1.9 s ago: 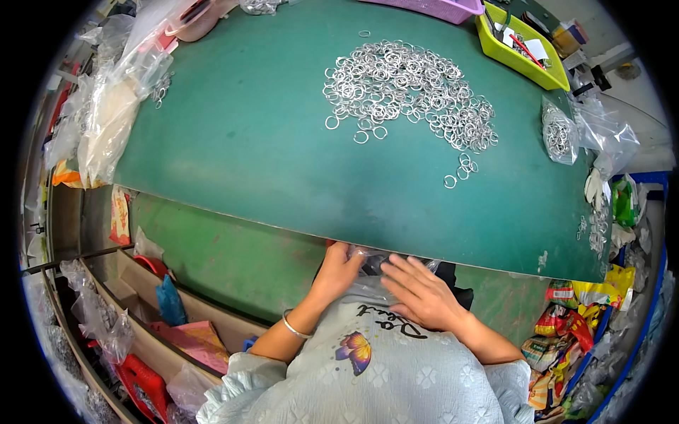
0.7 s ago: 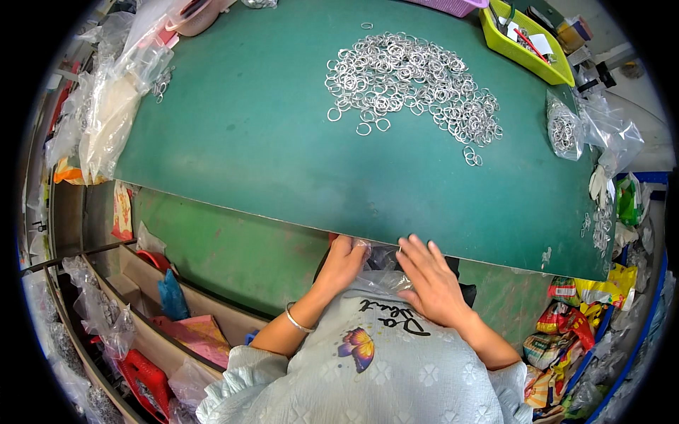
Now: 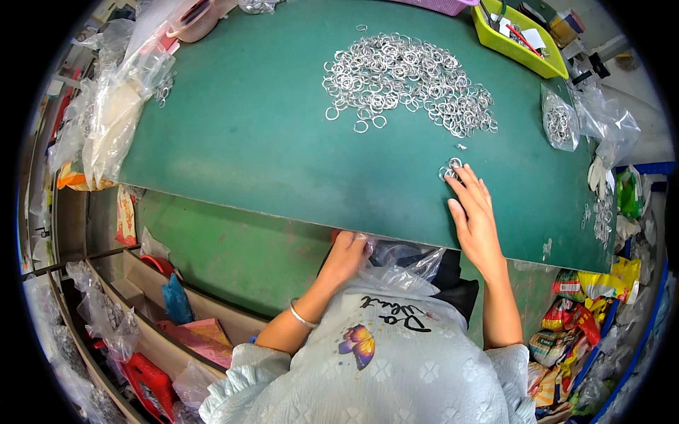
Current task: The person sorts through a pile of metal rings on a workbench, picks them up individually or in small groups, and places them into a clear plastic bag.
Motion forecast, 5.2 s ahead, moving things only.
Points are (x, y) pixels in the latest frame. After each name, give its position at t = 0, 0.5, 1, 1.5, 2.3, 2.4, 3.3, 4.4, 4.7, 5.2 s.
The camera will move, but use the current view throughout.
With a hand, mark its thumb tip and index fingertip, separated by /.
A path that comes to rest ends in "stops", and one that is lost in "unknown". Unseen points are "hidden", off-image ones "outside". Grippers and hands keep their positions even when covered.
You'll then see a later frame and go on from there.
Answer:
clear plastic bag: (403, 263) (393, 251) (404, 253) (396, 251) (400, 254) (399, 254) (413, 258) (411, 260) (413, 261) (402, 259)
thin silver ring: hidden (439, 180) (439, 180) (423, 214) (424, 222) (424, 222) (424, 222) hidden hidden hidden
thin silver ring: hidden (456, 193) (456, 193) (456, 193) (456, 193) (444, 200) (448, 191) (448, 191) (448, 191) (431, 213)
left hand: (365, 225)/(370, 239) (368, 221)/(370, 219) (370, 205)/(374, 207) (374, 211)/(378, 208) (377, 211)/(380, 213) (377, 211)/(381, 214) (376, 214)/(380, 218) (375, 219)/(375, 224) stops
right hand: (454, 198)/(455, 176) (421, 250)/(419, 255) (448, 252)/(457, 254) (415, 247)/(429, 211) (424, 241)/(440, 204) (424, 241)/(435, 209) (455, 194)/(462, 175) (446, 192)/(456, 169) (468, 182)/(469, 173) (428, 236)/(432, 205)

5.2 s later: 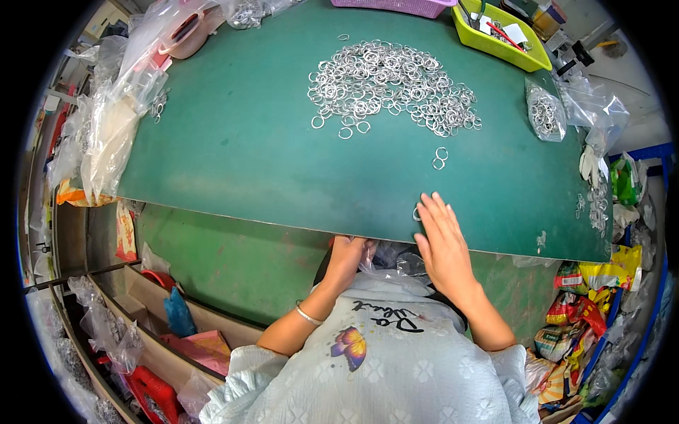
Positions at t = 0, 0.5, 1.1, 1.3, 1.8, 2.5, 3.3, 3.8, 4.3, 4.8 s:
clear plastic bag: (395, 262) (406, 264) (386, 260) (409, 264) (409, 265) (406, 264) (391, 262) stops
left hand: (369, 224)/(370, 229) (370, 225)/(370, 232) (371, 227)/(369, 232) (373, 227)/(372, 233) (371, 228)/(370, 236) (370, 227)/(369, 234) (349, 231)/(349, 238) (360, 230)/(359, 239) (354, 234)/(354, 242) (351, 236)/(353, 239)
right hand: (418, 238)/(420, 207) (435, 191)/(441, 162) (407, 258)/(407, 226) (430, 148)/(444, 115) (462, 147)/(461, 145) (431, 202)/(435, 184) (420, 216)/(423, 211) (415, 196)/(418, 175) (435, 187)/(439, 172) (430, 194)/(432, 186)

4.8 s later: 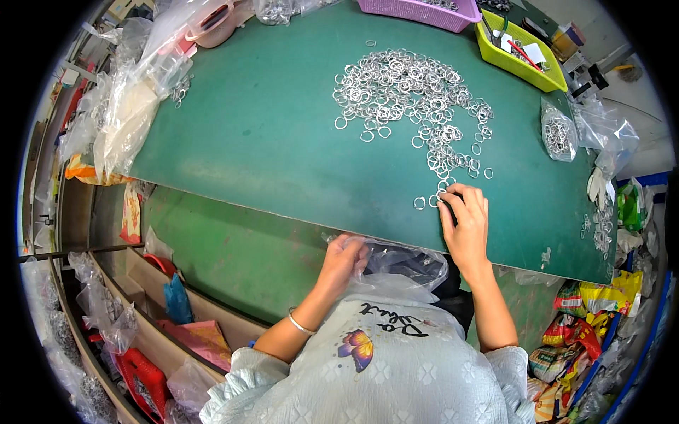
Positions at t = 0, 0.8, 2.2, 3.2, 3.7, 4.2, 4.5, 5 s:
clear plastic bag: (401, 270) (393, 267) (405, 273) (405, 273) (415, 273) (408, 275) (395, 274) (415, 275)
thin silver ring: (489, 173) (489, 173) (489, 173) (489, 173) (489, 173) (489, 173) (489, 173) (473, 178)
left hand: (362, 237)/(364, 241) (375, 233)/(376, 240) (379, 234)/(377, 243) (376, 237)/(375, 247) (381, 237)/(379, 247) stops
right hand: (443, 203)/(446, 195) (409, 246)/(416, 212) (427, 225)/(429, 201) (441, 242)/(445, 227) (452, 204)/(456, 190) (439, 226)/(441, 217) (408, 246)/(412, 229) (477, 190)/(484, 174)

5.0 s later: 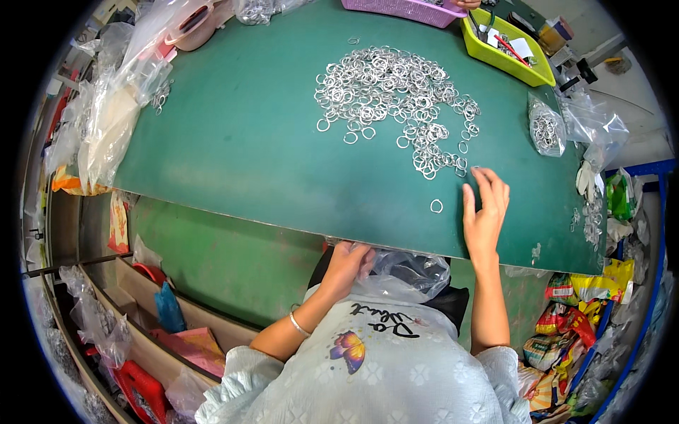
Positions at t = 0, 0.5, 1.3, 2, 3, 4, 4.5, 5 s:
clear plastic bag: (404, 276) (403, 275) (397, 275) (404, 275) (389, 276) (381, 273) (346, 258) (148, 208)
thin silver ring: (459, 176) (445, 182) (453, 202) (453, 202) hidden hidden hidden hidden
left hand: (371, 238)/(370, 247) (371, 238)/(369, 248) (371, 239)/(370, 247) (372, 240)/(371, 247) (371, 240)/(370, 249) (373, 239)/(371, 248) (303, 247)/(304, 251) (89, 204)/(95, 206)
right hand: (465, 188)/(472, 172) (441, 211)/(446, 188) (425, 248)/(433, 221) (480, 188)/(481, 184) (420, 247)/(422, 235) (407, 282)/(409, 260) (406, 283)/(406, 270) (404, 251)/(400, 236)

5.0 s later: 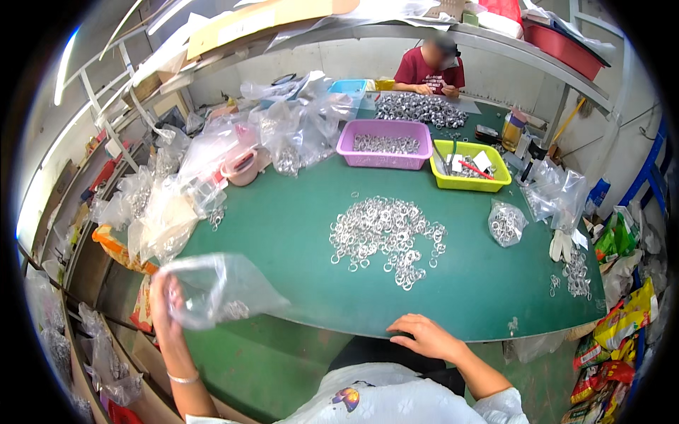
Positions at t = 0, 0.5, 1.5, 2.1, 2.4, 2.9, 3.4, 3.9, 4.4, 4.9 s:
clear plastic bag: (217, 289) (239, 221) (239, 221) (239, 221) (239, 221) (239, 221) (239, 221) (244, 238) (305, 275) (349, 346)
square-faced silver ring: hidden hidden (438, 143) (459, 159) (461, 157) (456, 143) hidden hidden hidden hidden
left hand: (166, 270)/(170, 274) (196, 227)/(181, 224) (444, 145)/(434, 138) (464, 167)/(459, 148) (465, 166)/(460, 147) (454, 149)/(455, 139) (445, 156)/(451, 137) (227, 244)/(217, 229) (290, 282)/(279, 271) (325, 335)/(327, 329)
right hand: (394, 340)/(392, 331) (422, 306)/(419, 299) (441, 291)/(438, 282) (437, 292)/(435, 282) (435, 292)/(434, 283) (434, 292)/(432, 284) (435, 289)/(432, 283) (415, 286)/(411, 275) (320, 255)/(309, 255) (373, 346)/(377, 341)

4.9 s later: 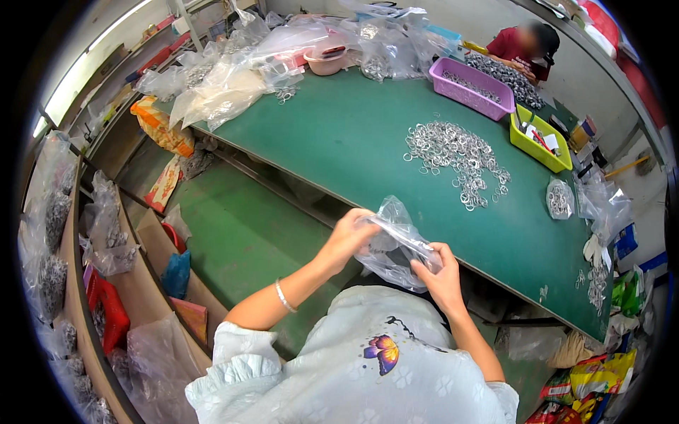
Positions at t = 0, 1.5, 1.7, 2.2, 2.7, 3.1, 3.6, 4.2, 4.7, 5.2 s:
clear plastic bag: (396, 246) (406, 270) (410, 267) (410, 274) (424, 287) (421, 294) (422, 296) (404, 294) (426, 296) (427, 296)
left hand: (377, 224)/(378, 222) (393, 247)/(394, 237) (388, 251)/(390, 237) (401, 250)/(397, 240) (410, 244)/(409, 249) (407, 249)/(405, 254) (406, 255)/(403, 258) stops
right hand: (418, 257)/(422, 254) (379, 308)/(405, 300) (389, 291)/(408, 281) (403, 291)/(421, 285) (469, 240)/(472, 230) (458, 240)/(464, 218) (464, 231)/(466, 218) (432, 282)/(436, 258) (470, 223)/(476, 206) (472, 227)/(474, 214)

